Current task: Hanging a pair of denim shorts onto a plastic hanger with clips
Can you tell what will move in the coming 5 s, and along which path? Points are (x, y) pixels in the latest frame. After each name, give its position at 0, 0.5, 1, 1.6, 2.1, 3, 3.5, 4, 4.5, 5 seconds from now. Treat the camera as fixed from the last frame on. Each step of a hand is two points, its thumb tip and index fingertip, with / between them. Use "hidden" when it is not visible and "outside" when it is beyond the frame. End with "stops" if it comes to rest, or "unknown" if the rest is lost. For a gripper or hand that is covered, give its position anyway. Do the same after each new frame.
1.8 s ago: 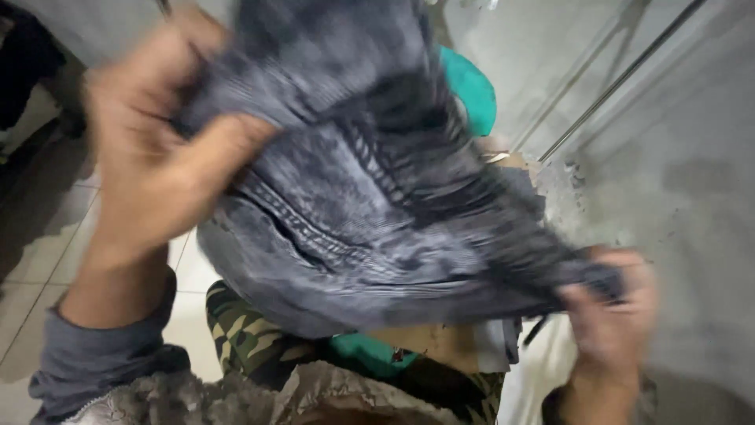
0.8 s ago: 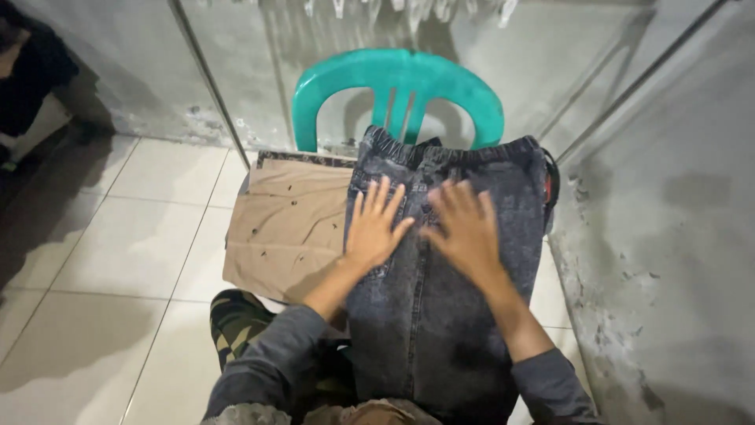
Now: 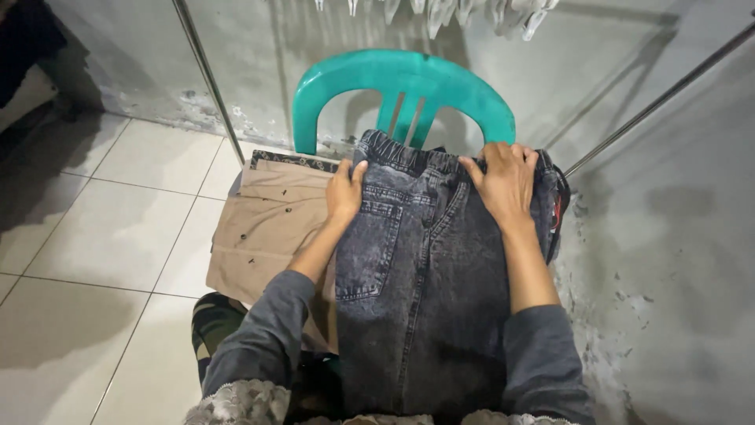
dark gray denim shorts: (439, 274) (436, 280) (443, 270) (434, 302) (432, 300) (442, 289) (444, 280) (441, 287) (439, 275) (440, 269)
left hand: (365, 163)/(354, 167) (364, 165)/(352, 161) (426, 257)/(419, 210) (418, 285)/(413, 262) (417, 283)/(414, 259) (464, 217)/(469, 205) (450, 165)/(460, 145) (368, 229)/(369, 197) (417, 239)/(422, 200) (435, 351)/(442, 304)
right hand: (459, 162)/(481, 160) (464, 156)/(482, 163) (453, 170)/(475, 166) (446, 297)/(456, 295) (448, 292)/(459, 292) (462, 271)/(458, 261) (463, 278)/(453, 267) (492, 248)/(484, 234) (433, 231)/(437, 203) (439, 174)/(455, 153)

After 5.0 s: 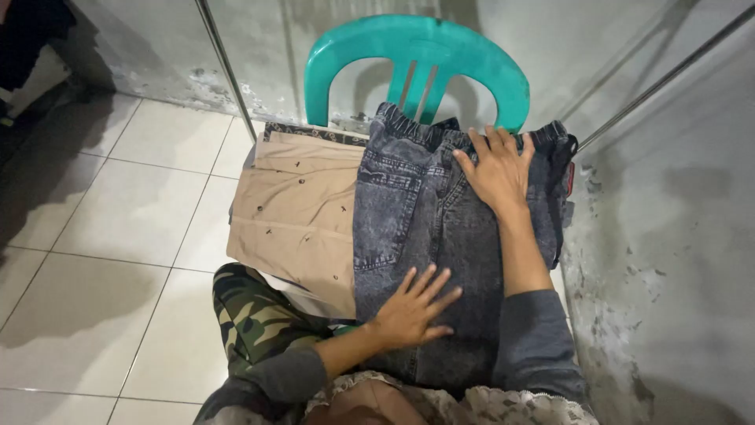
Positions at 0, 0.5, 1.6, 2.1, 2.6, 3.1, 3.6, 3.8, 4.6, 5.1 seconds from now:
dark gray denim shorts: (454, 248) (450, 253) (450, 253) (448, 255) (448, 249) (448, 245) (446, 240) (445, 244) (443, 247) (434, 248)
white plastic clip hanger: hidden hidden (668, 58) (473, 135) (476, 131) (474, 133) (483, 139) (485, 145) (481, 142) (495, 181)
left hand: (449, 329)/(456, 283) (426, 201)/(406, 161) (415, 197)/(397, 160) (367, 137)/(362, 137) (390, 106)/(392, 100) (386, 119)/(378, 103) (374, 93)/(371, 80) (405, 132)/(374, 83) (381, 140)/(369, 124) (370, 140)/(361, 125)
right hand: (455, 153)/(472, 131) (544, 43)/(592, 5) (745, 166)/(740, 161) (573, 136)/(576, 120) (572, 139)/(578, 120) (577, 137)/(581, 119) (582, 142)/(584, 128) (582, 144)/(583, 130) (366, 183)/(370, 135) (391, 191)/(395, 178)

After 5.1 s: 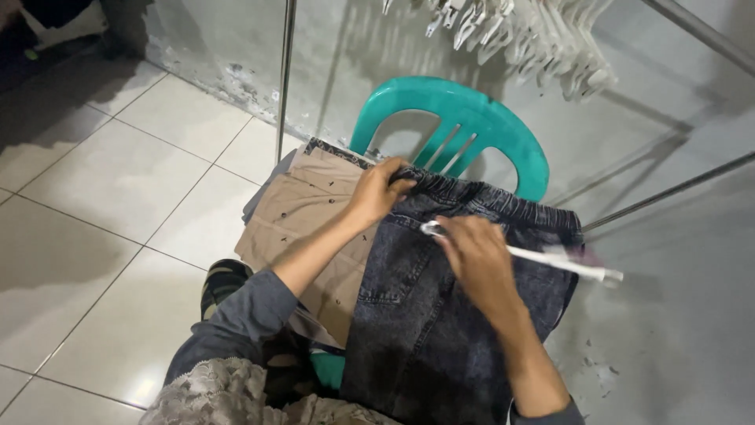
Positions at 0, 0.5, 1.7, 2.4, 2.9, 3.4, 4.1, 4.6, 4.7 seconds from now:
dark gray denim shorts: (454, 301) (437, 301) (446, 294) (454, 285) (456, 305) (479, 308) (475, 309) (480, 310) (483, 311)
white plastic clip hanger: (528, 254) (506, 222) (482, 180) (473, 170) (499, 168) (540, 184) (536, 191) (544, 197) (550, 200)
left hand: (419, 187)/(414, 172) (410, 194)/(410, 179) (390, 166)/(386, 151) (528, 201)/(518, 192) (554, 193)/(559, 178) (598, 221)/(602, 213) (594, 221)/(593, 213) (597, 227)/(595, 220) (601, 232)/(598, 225)
right hand: (435, 239)/(441, 228) (438, 217)/(435, 213) (519, 186)/(556, 169) (555, 213)/(576, 209) (542, 235)/(570, 229) (578, 244)/(602, 232) (573, 255)/(581, 247) (579, 260)/(585, 251) (580, 261)/(585, 251)

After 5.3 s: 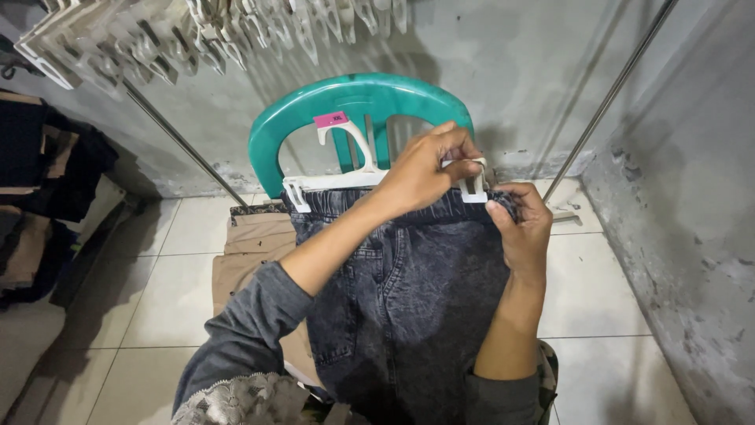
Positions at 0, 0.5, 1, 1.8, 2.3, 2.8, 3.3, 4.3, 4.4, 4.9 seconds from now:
dark gray denim shorts: (407, 297) (400, 309) (404, 313) (401, 321) (402, 317) (403, 322) (407, 319) (433, 332) (426, 325) (426, 332)
white plastic clip hanger: (377, 177) (362, 207) (360, 215) (359, 226) (359, 220) (371, 213) (355, 211) (433, 234) (433, 232) (450, 237)
left hand: (477, 171)/(473, 163) (458, 223)/(454, 219) (456, 233)/(460, 229) (438, 251)/(444, 249) (445, 242)/(448, 240) (459, 229)/(460, 209) (390, 315)/(371, 270) (355, 233)/(366, 235) (355, 238)/(345, 233) (345, 239)/(348, 220)
right hand: (487, 204)/(498, 192) (471, 240)/(490, 233) (477, 250)/(489, 243) (462, 260)/(476, 253) (473, 260)/(480, 259) (456, 240)/(476, 208) (464, 258)/(480, 236) (366, 244)/(368, 206) (365, 244)/(370, 205) (373, 208)/(379, 207)

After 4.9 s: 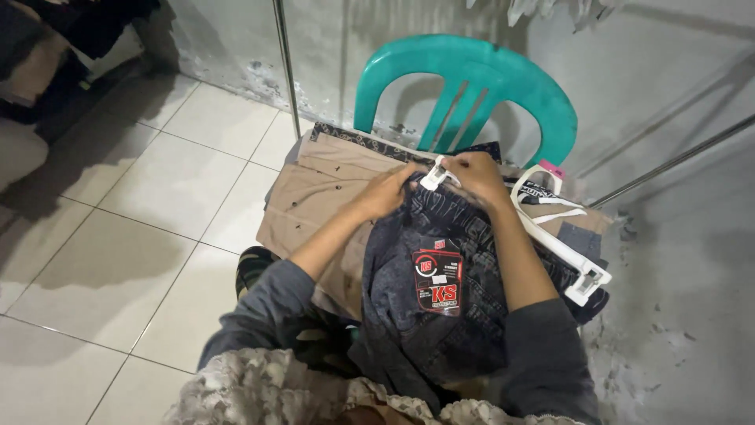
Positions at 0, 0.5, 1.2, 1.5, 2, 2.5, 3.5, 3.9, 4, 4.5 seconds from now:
dark gray denim shorts: (454, 295) (455, 294) (451, 291) (452, 289) (452, 291) (450, 291) (461, 268) (458, 263) stops
white plastic clip hanger: (519, 220) (522, 214) (520, 215) (517, 213) (512, 220) (503, 220) (482, 172) (493, 176) (491, 175) (558, 186)
left hand: (413, 183)/(423, 166) (415, 190)/(422, 177) (421, 185)/(421, 175) (423, 181)/(421, 173) (425, 175)/(423, 170) (418, 178)/(411, 169) (436, 218)/(432, 187) (402, 243)/(366, 205) (391, 259)/(363, 235) (315, 194)/(322, 197)
right hand: (445, 164)/(447, 165) (451, 162)/(452, 160) (451, 159)/(453, 159) (452, 158)/(453, 157) (437, 172)/(440, 170) (438, 194)/(450, 169) (521, 193)/(539, 189) (548, 221)/(594, 209) (552, 224)/(596, 217) (642, 274)/(692, 265)

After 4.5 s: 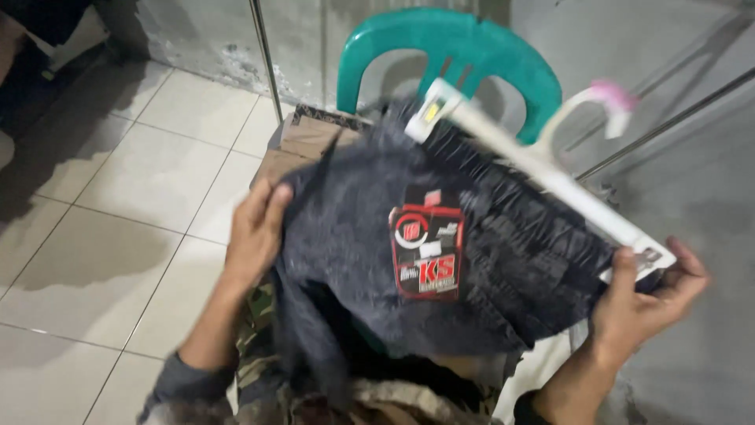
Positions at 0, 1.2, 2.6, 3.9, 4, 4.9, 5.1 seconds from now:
dark gray denim shorts: (436, 254) (404, 252) (449, 238) (478, 242) (477, 242) (441, 245) (441, 245)
white plastic clip hanger: (537, 169) (513, 186) (531, 176) (545, 174) (544, 173) (526, 173) (526, 173)
left hand: (289, 189)/(297, 191) (423, 118)/(421, 123) (492, 174)/(486, 165) (597, 245)/(586, 234) (595, 247)/(583, 234) (406, 250)/(388, 207) (425, 302)/(424, 263)
right hand: (620, 252)/(667, 241) (450, 124)/(455, 131) (573, 232)/(592, 220) (587, 259)/(585, 263) (590, 257)/(586, 261) (541, 245)/(572, 235) (457, 236)/(475, 206)

